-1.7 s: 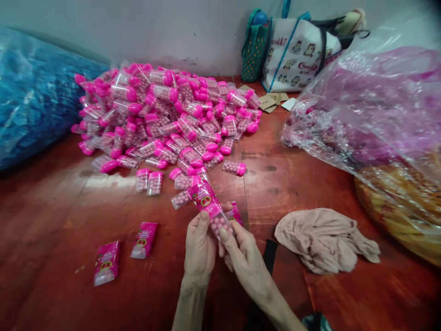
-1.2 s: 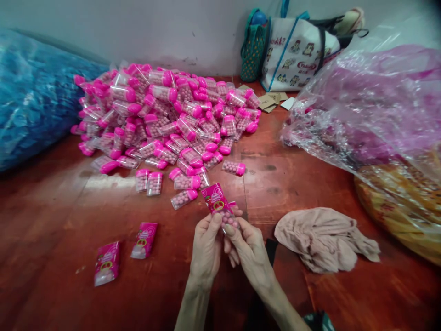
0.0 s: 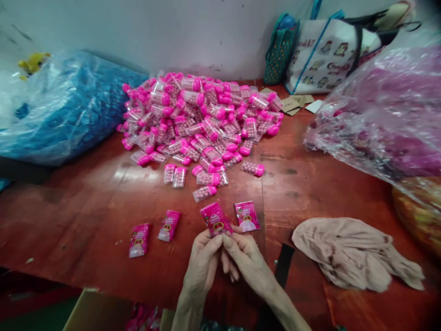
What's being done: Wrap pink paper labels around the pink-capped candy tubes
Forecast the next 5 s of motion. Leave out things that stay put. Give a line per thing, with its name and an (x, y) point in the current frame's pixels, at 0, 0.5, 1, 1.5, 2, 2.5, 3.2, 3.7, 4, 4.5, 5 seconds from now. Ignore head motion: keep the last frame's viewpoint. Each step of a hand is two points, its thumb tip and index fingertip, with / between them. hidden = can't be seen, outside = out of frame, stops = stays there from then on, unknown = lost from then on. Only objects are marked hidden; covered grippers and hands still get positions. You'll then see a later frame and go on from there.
candy tube with pink label: (216, 221) (160, 225) (168, 232) stops
pink-capped candy tube: (205, 193) (205, 193) (205, 193) (205, 193) (207, 192) (232, 197) stops
left hand: (223, 234)/(231, 232) (166, 245)/(152, 235) (246, 235)/(244, 219) (345, 263)/(350, 261) (211, 199)/(210, 191) (232, 202)/(236, 197) (245, 215)/(247, 204) (259, 213)/(258, 208) (257, 216)/(255, 212) (250, 218)/(246, 220) (246, 220)/(234, 203)
right hand: (225, 237)/(224, 270) (346, 253)/(347, 240) (338, 265)/(338, 245) (358, 271)/(348, 257) (279, 233)/(281, 232) (259, 219)/(260, 224) (267, 218)/(257, 220) (266, 223)/(259, 231) (254, 230)/(252, 236) (252, 229)/(250, 245) (254, 225)/(247, 237)

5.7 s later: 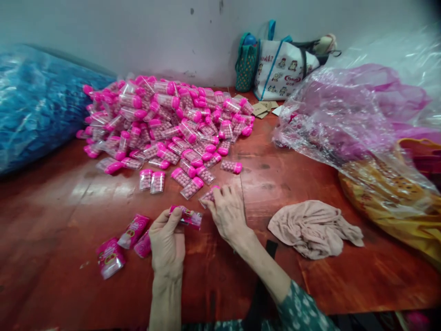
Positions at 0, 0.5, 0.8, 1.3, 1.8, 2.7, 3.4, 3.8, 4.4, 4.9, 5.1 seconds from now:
pink-capped candy tube: (209, 196) (197, 204) (199, 209) (204, 221) (209, 224) (206, 222) (207, 221) (213, 218) (202, 217) (200, 216) (203, 212)
pink printed label sleeve: (187, 216) (173, 216) (171, 217) (182, 214) (188, 218) (187, 207) (189, 203) (201, 201) (191, 205) (193, 202) (196, 200)
left hand: (181, 210)/(175, 210) (159, 211)/(156, 212) (158, 211)/(155, 212) (175, 208)/(173, 210) (179, 207)/(183, 205) (190, 214)/(203, 210) (192, 213)/(204, 209) (204, 212)/(210, 213) (198, 212)/(205, 213) (196, 208)/(205, 207) (202, 209)/(210, 207)
right hand: (207, 200)/(212, 198) (200, 209)/(196, 204) (197, 213)/(197, 209) (196, 227)/(192, 220) (198, 233)/(195, 218) (200, 229)/(201, 231) (199, 226)/(196, 215) (209, 218)/(208, 224) (204, 230)/(201, 228) (200, 233)/(198, 233) (206, 227)/(201, 224)

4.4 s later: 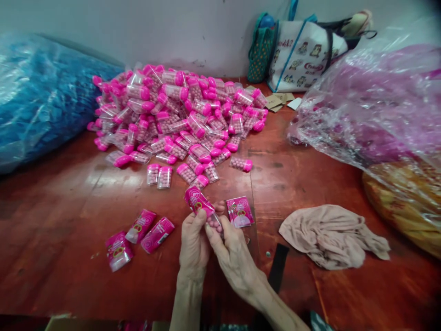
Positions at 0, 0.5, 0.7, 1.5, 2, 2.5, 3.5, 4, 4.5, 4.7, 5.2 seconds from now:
pink-capped candy tube: (210, 217) (208, 216) (211, 212) (206, 214) (208, 206) (214, 207) (142, 222) stops
pink printed label sleeve: (199, 203) (201, 200) (204, 198) (200, 203) (205, 201) (213, 205) (142, 222) stops
pink printed label sleeve: (240, 211) (240, 211) (240, 211) (240, 211) (240, 211) (240, 211) (240, 211) (240, 211) (239, 211) (238, 212) (252, 206)
beige cloth rag: (331, 235) (331, 235) (331, 235) (331, 235) (331, 235) (331, 235) (341, 230) (340, 231) (333, 239) stops
left hand: (206, 212)/(214, 213) (204, 208)/(213, 207) (211, 209)/(219, 207) (198, 207)/(209, 204) (209, 209)/(215, 217) unknown
right hand: (213, 231)/(209, 229) (208, 235)/(205, 234) (214, 228)/(209, 224) (213, 227)/(206, 231) (214, 219)/(212, 229) (214, 220)/(215, 237) (331, 246)/(322, 240) (337, 231)/(329, 235) (246, 214)/(248, 220) (249, 212)/(250, 223) (262, 210)/(254, 212)

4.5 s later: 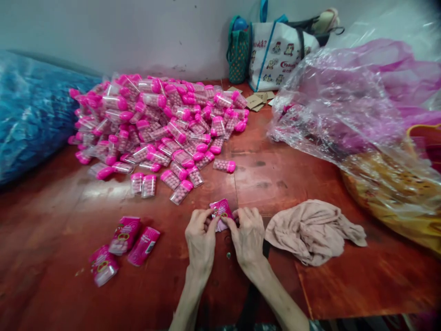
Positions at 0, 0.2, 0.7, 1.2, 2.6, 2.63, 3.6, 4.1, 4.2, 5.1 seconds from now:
pink-capped candy tube: (181, 191) (181, 191) (181, 191) (181, 191) (181, 191) (181, 191) (181, 191) (189, 195) (187, 196) (198, 217)
pink printed label sleeve: (222, 213) (222, 214) (234, 208) (222, 218) (212, 228) (211, 227) (170, 220) (156, 219) (158, 218) (172, 213)
left hand: (215, 217)/(215, 211) (217, 218)/(218, 211) (216, 218)/(217, 212) (219, 214)/(221, 212) (211, 218)/(204, 213) (212, 219)/(203, 210) (165, 216)/(163, 214) (147, 214)/(143, 216) (150, 212)/(146, 214) (163, 209)/(163, 209)
right hand: (227, 216)/(231, 222) (231, 214)/(233, 224) (242, 211)/(235, 213) (229, 221)/(226, 233) (217, 227)/(214, 233) (217, 226)/(213, 233) unknown

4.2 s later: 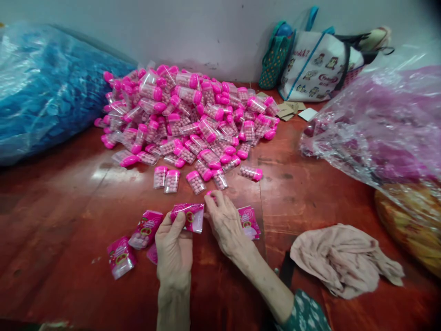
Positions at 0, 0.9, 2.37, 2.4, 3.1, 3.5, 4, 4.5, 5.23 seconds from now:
pink-capped candy tube: (213, 198) (232, 225) (245, 224) (245, 224) (253, 223) (248, 220) (259, 222) (256, 229) (264, 224)
pink printed label sleeve: (188, 218) (205, 215) (229, 204) (229, 204) (242, 206) (239, 206) (253, 207) (251, 211) (258, 208)
left hand: (184, 211)/(178, 212) (199, 211)/(197, 210) (239, 206)/(238, 202) (239, 206)/(238, 202) (247, 216)/(251, 206) (243, 217)/(248, 206) (261, 221)/(261, 209) (252, 218)/(257, 213) (258, 220)/(271, 221)
right hand: (210, 213)/(206, 206) (232, 231)/(233, 206) (246, 238)/(247, 210) (246, 238)/(247, 210) (255, 234)/(251, 212) (252, 235)/(246, 216) (263, 239)/(261, 215) (256, 242)/(250, 255) (259, 240)/(252, 246)

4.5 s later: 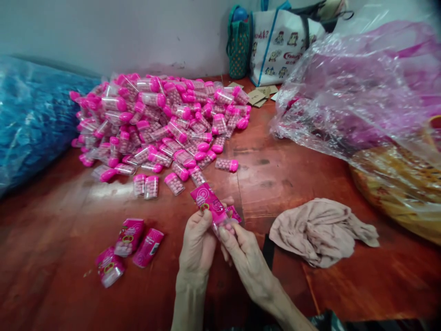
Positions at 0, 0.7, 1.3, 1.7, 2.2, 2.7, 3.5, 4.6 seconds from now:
pink-capped candy tube: (220, 219) (225, 215) (226, 216) (230, 206) (232, 205) (201, 218) (172, 245) (172, 245)
pink printed label sleeve: (209, 203) (213, 200) (215, 202) (224, 199) (230, 202) (200, 216) (172, 245) (172, 245)
left hand: (215, 210)/(223, 204) (220, 210)/(233, 209) (219, 213)/(234, 216) (229, 207)/(241, 207) (236, 212)/(251, 213) (206, 227)/(216, 223) (250, 237)/(254, 228) unknown
right hand: (224, 231)/(221, 245) (226, 229)/(223, 236) (226, 225)/(226, 241) (237, 220)/(227, 219) (233, 217)/(237, 243) (229, 233)/(231, 244) (301, 249)/(297, 231) (230, 152)/(240, 140)

